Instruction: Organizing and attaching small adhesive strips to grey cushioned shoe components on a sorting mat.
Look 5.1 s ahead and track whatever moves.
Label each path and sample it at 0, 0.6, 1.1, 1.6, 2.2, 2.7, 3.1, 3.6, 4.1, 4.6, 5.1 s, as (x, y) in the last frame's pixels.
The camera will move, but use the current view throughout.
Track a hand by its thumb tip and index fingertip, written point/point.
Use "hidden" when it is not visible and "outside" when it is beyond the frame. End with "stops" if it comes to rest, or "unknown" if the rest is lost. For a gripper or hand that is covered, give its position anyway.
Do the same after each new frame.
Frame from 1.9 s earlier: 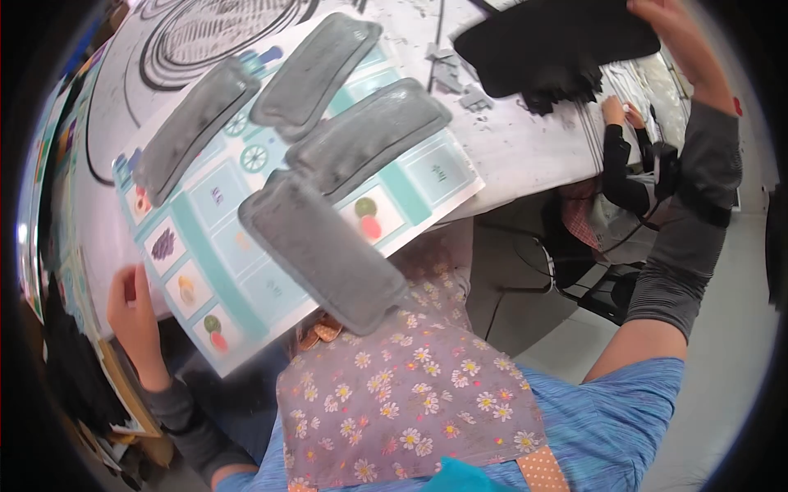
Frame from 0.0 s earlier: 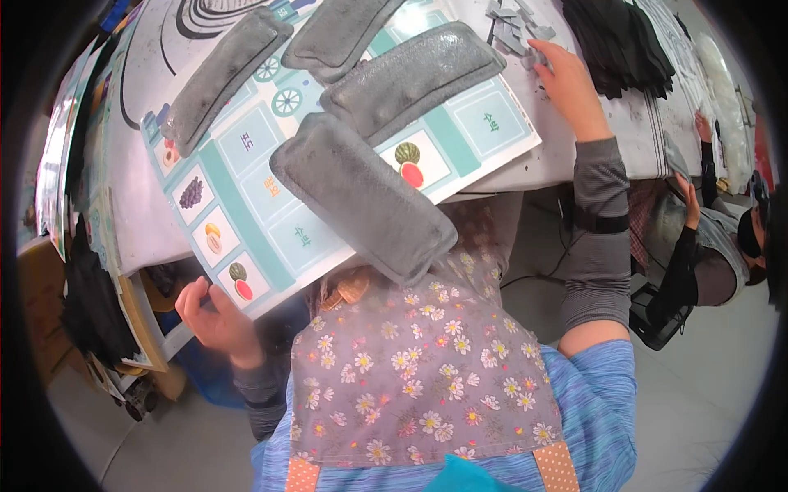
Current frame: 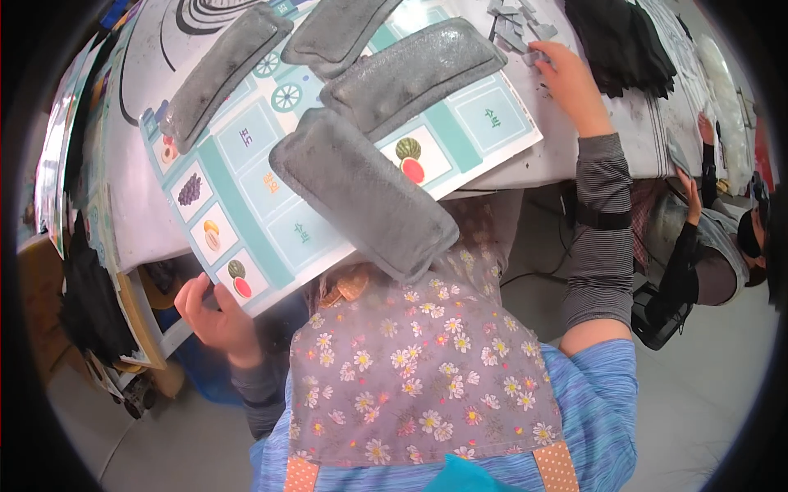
small grey adhesive strip: (534, 57) (595, 47) (473, 232) (446, 224) (439, 215) (439, 213) (449, 213) stops
small grey adhesive strip: hidden hidden hidden hidden hidden hidden hidden (549, 52) (309, 74) (297, 131) (304, 128)
left hand: (206, 285)/(194, 277) (230, 284)/(223, 268) (354, 282)/(359, 260) (406, 250)/(432, 223) (407, 249)/(430, 211) (409, 245)/(430, 207) (408, 252)/(433, 212) (316, 242)/(325, 199) (262, 198)/(267, 166) (283, 187)/(294, 151) (300, 178)/(311, 141)
right hand: (539, 59)/(537, 47) (600, 56)/(599, 52) (497, 232)/(498, 206) (455, 233)/(474, 230) (446, 223)/(463, 221) (433, 219)/(431, 221) (503, 198)/(503, 195) (560, 63)/(571, 67) (333, 74)/(332, 67) (301, 111)/(308, 101) (303, 115)/(312, 102)

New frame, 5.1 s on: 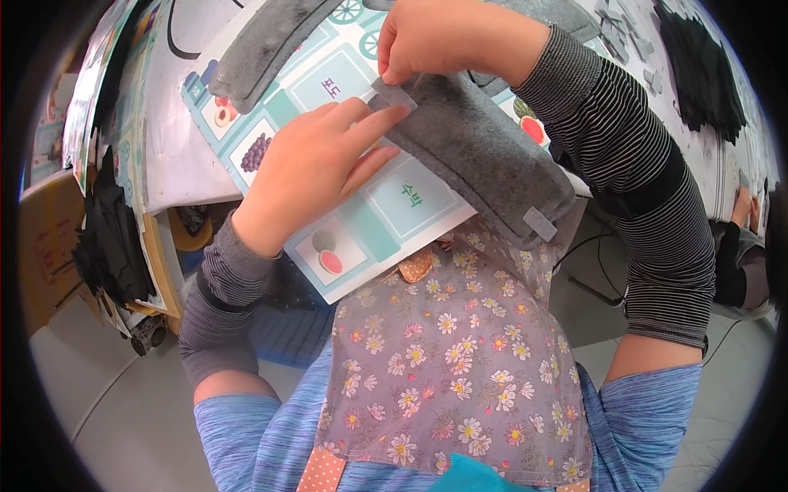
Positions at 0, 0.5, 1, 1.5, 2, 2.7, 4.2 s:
grey cushioned pad: (480, 154) (480, 154) (480, 154) (474, 158) (455, 112) (419, 116) (465, 175)
small grey adhesive strip: (539, 224) (539, 224) (539, 224) (533, 220) (548, 117) (410, 178) (510, 283)
small grey adhesive strip: (394, 96) (395, 97) (392, 98) (390, 98) (424, 87) hidden (398, 84)
small grey adhesive strip: hidden hidden hidden hidden hidden (647, 50) (578, 26)
left hand: (382, 151)/(403, 113) (385, 147)/(404, 112) (378, 145)/(394, 101) (357, 168)/(355, 123) (359, 163)/(342, 109) (377, 176)/(408, 135) (445, 271)/(484, 249)
right hand: (394, 81)/(403, 69) (390, 66)/(394, 63) (564, 157)/(577, 140) (545, 221)/(540, 223) (554, 127)/(553, 95) (651, 41)/(653, 41) (592, 9)/(597, 27)

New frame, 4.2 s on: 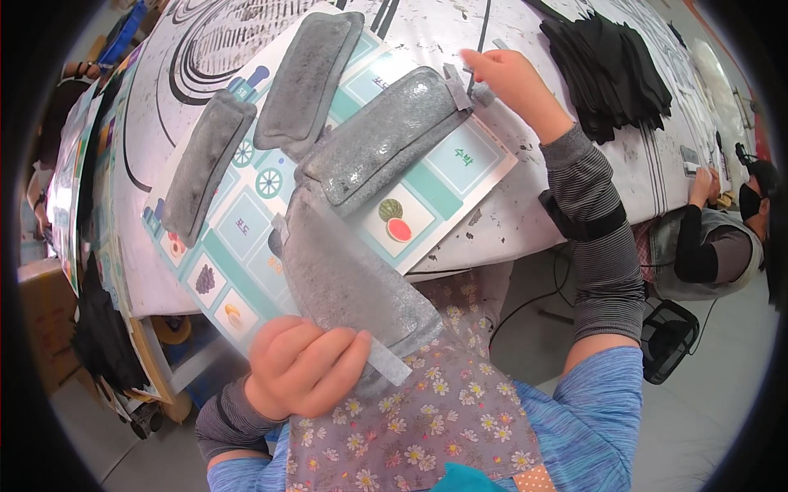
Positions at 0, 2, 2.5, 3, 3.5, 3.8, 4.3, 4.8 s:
grey cushioned pad: (351, 280) hidden (352, 283) (149, 269) (292, 218) (422, 172) (604, 209) (625, 171)
small grey adhesive strip: (388, 362) hidden (391, 368) (58, 319) (317, 336) (464, 256) (662, 204) hidden
small grey adhesive strip: (281, 228) hidden (282, 229) hidden hidden hidden (554, 242) (604, 173)
small grey adhesive strip: (458, 89) (446, 96) (440, 99) (443, 98) stops
right hand: (470, 64)/(479, 80) (451, 87)/(459, 81) (475, 112)/(450, 105) (457, 101)/(444, 103) (452, 241)/(425, 196) (483, 279)/(457, 216) (661, 198)/(656, 188) (639, 156)/(647, 160)

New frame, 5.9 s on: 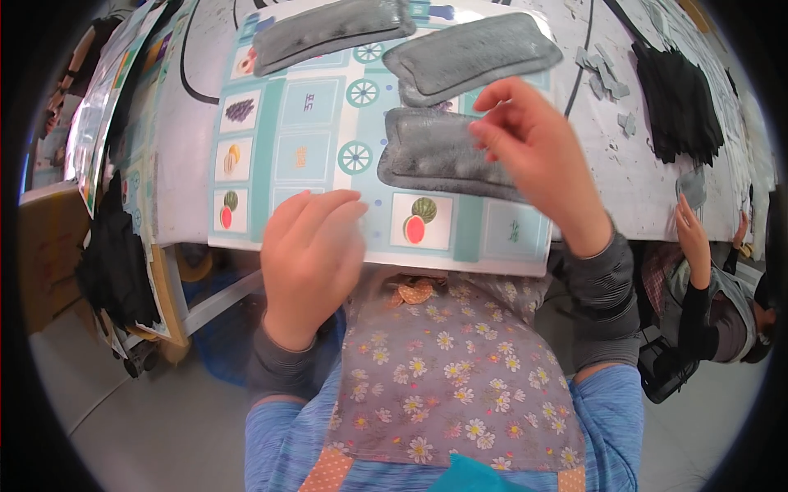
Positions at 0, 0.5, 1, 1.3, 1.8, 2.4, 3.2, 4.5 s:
grey cushioned pad: (456, 154) (456, 154) (456, 154) (456, 154) (456, 154) (456, 154) (453, 183) (466, 214)
small grey adhesive strip: (588, 84) (588, 84) (588, 84) (588, 84) (588, 84) (588, 84) (588, 84) (535, 265)
small grey adhesive strip: (534, 92) (437, 167) (385, 161) (390, 157) (394, 159) (399, 161) (367, 155) (383, 175)
left hand: (347, 231)/(359, 208) (350, 206)/(346, 185) (362, 190)/(357, 167) (369, 187)/(368, 157) (373, 187)/(376, 152) (376, 191)/(376, 152) (387, 197)/(385, 156) (370, 133)/(368, 129)
right hand: (488, 128)/(484, 111) (458, 159)/(470, 153) (396, 154)/(415, 152) (400, 152)/(415, 152) (403, 154)/(418, 150) (435, 142)/(453, 139) (551, 229)/(534, 233) (534, 266)/(525, 241)

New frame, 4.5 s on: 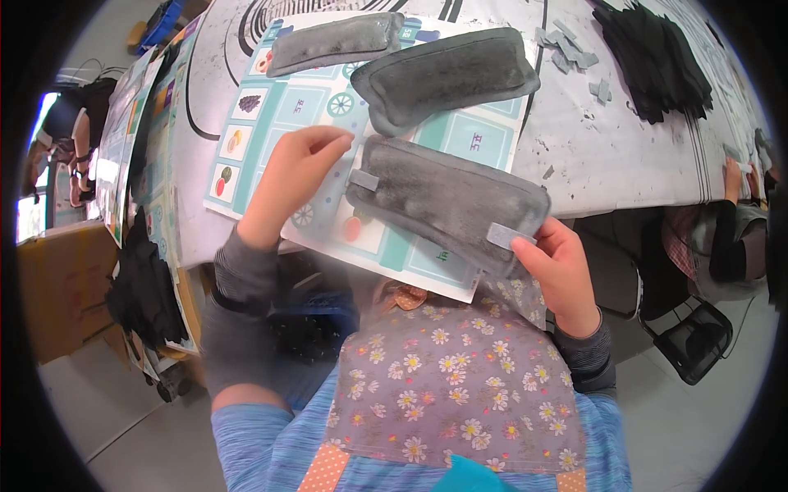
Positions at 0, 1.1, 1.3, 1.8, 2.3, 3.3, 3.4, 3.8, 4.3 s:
grey cushioned pad: (446, 203) (425, 179) stops
small grey adhesive strip: (508, 237) hidden hidden hidden (491, 210) stops
small grey adhesive strip: (364, 180) (352, 165) stops
small grey adhesive strip: (600, 90) (469, 189) (474, 191) (433, 194) (512, 39) (506, 67) (503, 68) (510, 60) (482, 54)
small grey adhesive strip: hidden hidden (435, 204) (395, 175) (335, 203) (344, 199) (343, 200) (350, 196) (341, 198)
small grey adhesive strip: hidden hidden hidden (365, 178) (319, 213) (326, 211) (325, 212) (334, 204) (321, 199)
left hand: (343, 143)/(345, 141) (437, 212)/(441, 179) (408, 208)/(410, 195) (370, 196)/(361, 177) (322, 216)/(317, 206) (331, 214)/(327, 204) (332, 214)/(327, 205) (333, 210)/(328, 200) (325, 212)/(315, 198)
right hand: (513, 241)/(504, 219) (489, 190)/(485, 177) (479, 198)/(472, 182) (463, 185)/(460, 166) (529, 33)/(526, 36) (514, 61)/(519, 63) (511, 63)/(520, 65) (506, 56)/(536, 58) (460, 44)/(490, 35)

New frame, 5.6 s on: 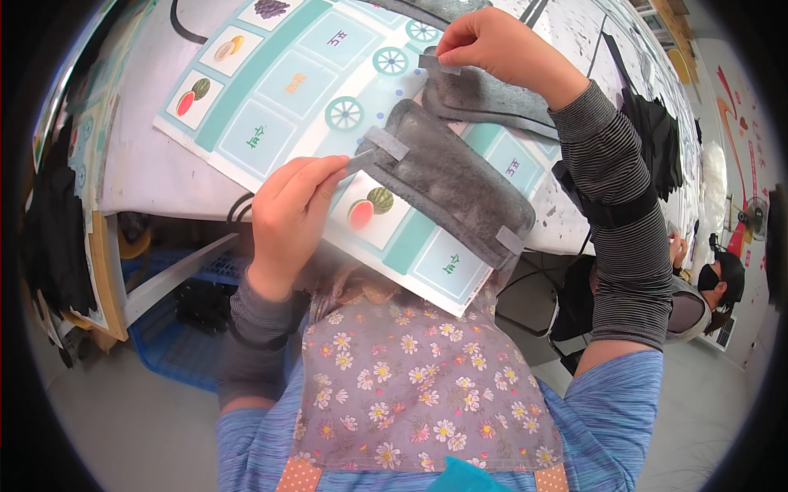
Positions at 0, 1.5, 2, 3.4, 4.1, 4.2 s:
small grey adhesive strip: (359, 162) (356, 166) (338, 162) stops
left hand: (335, 175)/(337, 160) (332, 177)/(335, 163) (313, 174)/(316, 158) (318, 169)/(319, 157) stops
right hand: (447, 59)/(449, 55) (435, 68)/(461, 57) (465, 51)/(494, 49) (571, 119)/(569, 127) (575, 127)/(571, 134) (582, 128)/(576, 134)

